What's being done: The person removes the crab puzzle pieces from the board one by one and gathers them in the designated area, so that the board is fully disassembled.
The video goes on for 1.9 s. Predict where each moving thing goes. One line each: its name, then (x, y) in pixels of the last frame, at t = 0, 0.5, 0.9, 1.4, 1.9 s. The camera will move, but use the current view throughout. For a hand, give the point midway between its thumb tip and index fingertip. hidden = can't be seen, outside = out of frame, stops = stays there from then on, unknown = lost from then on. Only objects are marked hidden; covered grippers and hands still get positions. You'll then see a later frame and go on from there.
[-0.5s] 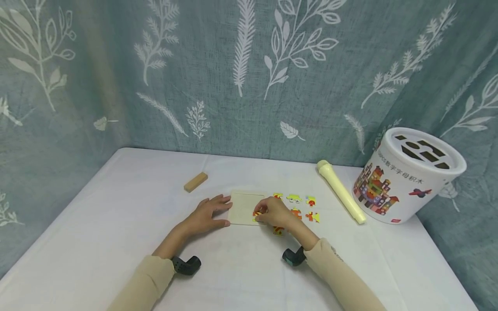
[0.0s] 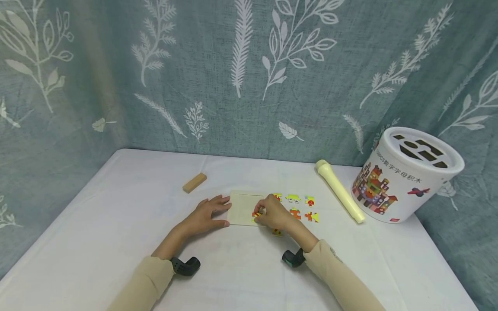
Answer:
yellow and red crab puzzle corner piece: (257, 215) (256, 216) (256, 214) (291, 215) hidden
right hand: (245, 215) (245, 215) (246, 209) (281, 207) unknown

